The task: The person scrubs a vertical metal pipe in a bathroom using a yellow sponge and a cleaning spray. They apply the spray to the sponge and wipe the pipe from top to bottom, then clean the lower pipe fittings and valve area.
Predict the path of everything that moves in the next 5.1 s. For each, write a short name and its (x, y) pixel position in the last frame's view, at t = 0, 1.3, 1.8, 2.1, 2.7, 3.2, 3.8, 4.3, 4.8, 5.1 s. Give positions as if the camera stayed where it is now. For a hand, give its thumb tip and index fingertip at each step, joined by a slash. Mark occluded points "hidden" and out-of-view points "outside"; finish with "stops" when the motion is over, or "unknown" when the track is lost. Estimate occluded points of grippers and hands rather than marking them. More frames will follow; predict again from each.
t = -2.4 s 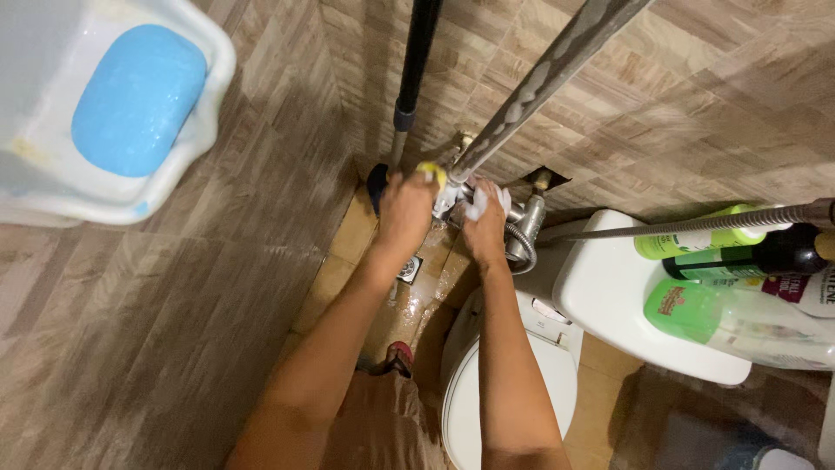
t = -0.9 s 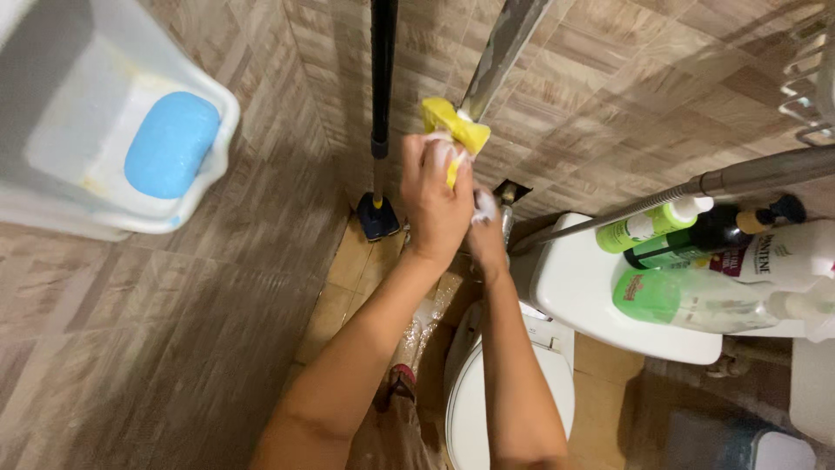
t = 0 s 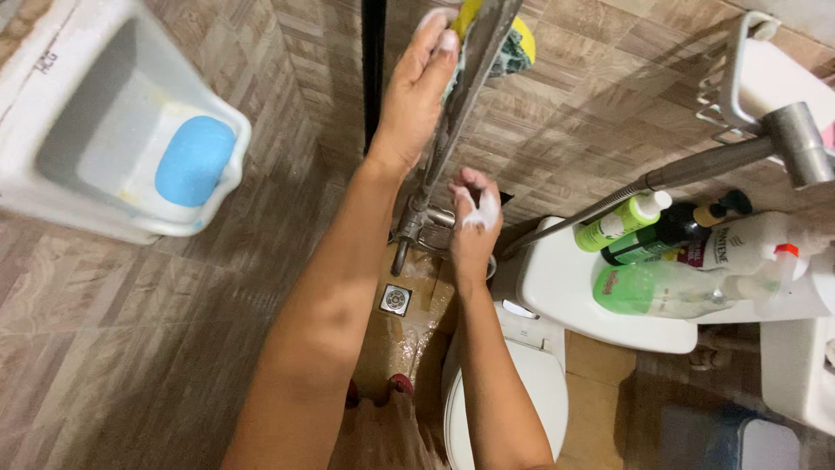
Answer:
yellow and green sponge: (496, 37) outside outside (512, 12) outside hidden hidden outside outside outside
left hand: (447, 56)/(452, 30) (459, 81)/(492, 23) (396, 53)/(406, 6) (416, 62)/(419, 18) (425, 30)/outside outside outside outside outside outside
right hand: (463, 193)/(465, 176) (469, 65)/(512, 23) outside outside outside unknown

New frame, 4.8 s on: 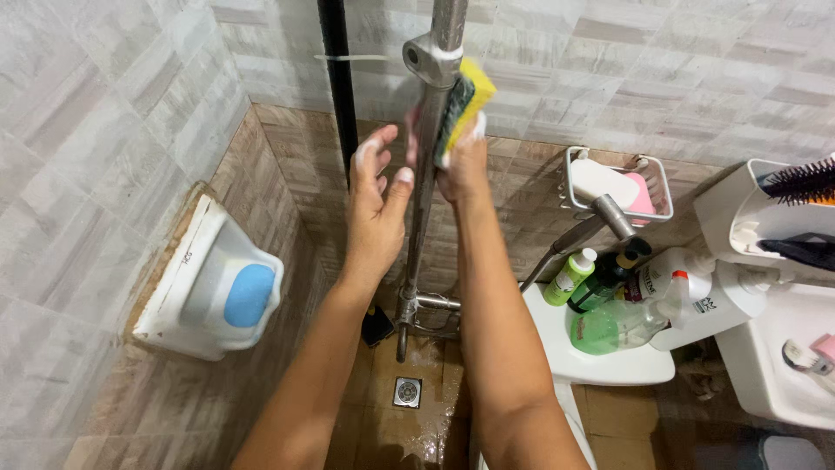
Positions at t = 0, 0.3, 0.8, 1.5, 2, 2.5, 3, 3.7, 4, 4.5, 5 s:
yellow and green sponge: (462, 104) (439, 150) (435, 167) (472, 70) (453, 152) (442, 203) (425, 273) (428, 281) (422, 288) (425, 286) (440, 213)
left hand: (406, 172)/(388, 132) (406, 178)/(388, 140) (408, 162)/(389, 123) (425, 98)/(411, 54) (454, 149)/(415, 102) (422, 183)/(426, 173) (430, 225)/(415, 207) (433, 234)/(419, 228) (430, 240)/(421, 230) (427, 249)/(418, 238) (395, 244)/(392, 220)
right hand: (459, 99)/(426, 107) (447, 136)/(430, 124) (446, 151)/(443, 140) (479, 65)/(473, 60) (433, 207)/(424, 203) (425, 217)/(442, 201) (408, 281)/(424, 265) (408, 286)/(428, 265) (416, 305)/(415, 279) (417, 295)/(419, 276) (423, 225)/(431, 211)

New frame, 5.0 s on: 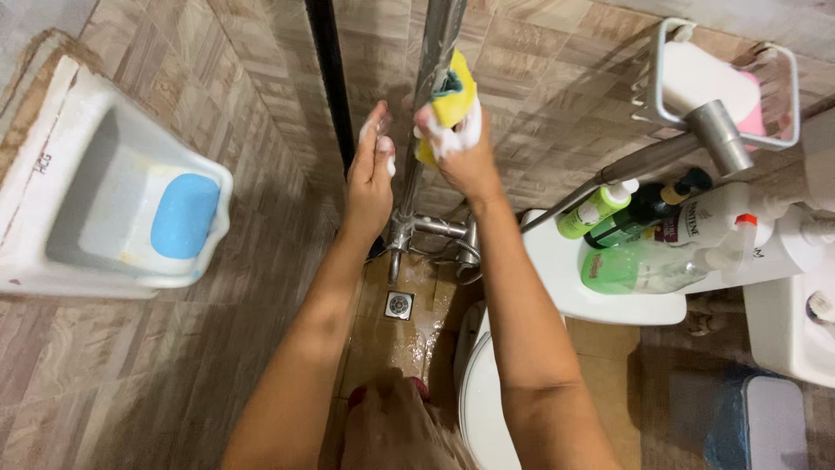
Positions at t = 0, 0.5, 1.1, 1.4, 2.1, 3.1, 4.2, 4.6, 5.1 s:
yellow and green sponge: (447, 102) (419, 167) outside (435, 94) (418, 208) (420, 196) hidden hidden (416, 206)
left hand: (383, 141)/(380, 106) (392, 149)/(396, 126) (392, 124)/(400, 94) (366, 126)/(369, 94) (425, 151)/(402, 122) (426, 155)/(404, 132) (426, 157)/(402, 129) (424, 157)/(407, 131) (421, 158)/(396, 127)
right hand: (423, 117)/(435, 98) (404, 169)/(413, 153) outside (400, 89)/(430, 70) (396, 204)/(406, 191) (427, 212)/(421, 203) (419, 196)/(408, 178) (419, 196)/(419, 196) (420, 219)/(419, 207)

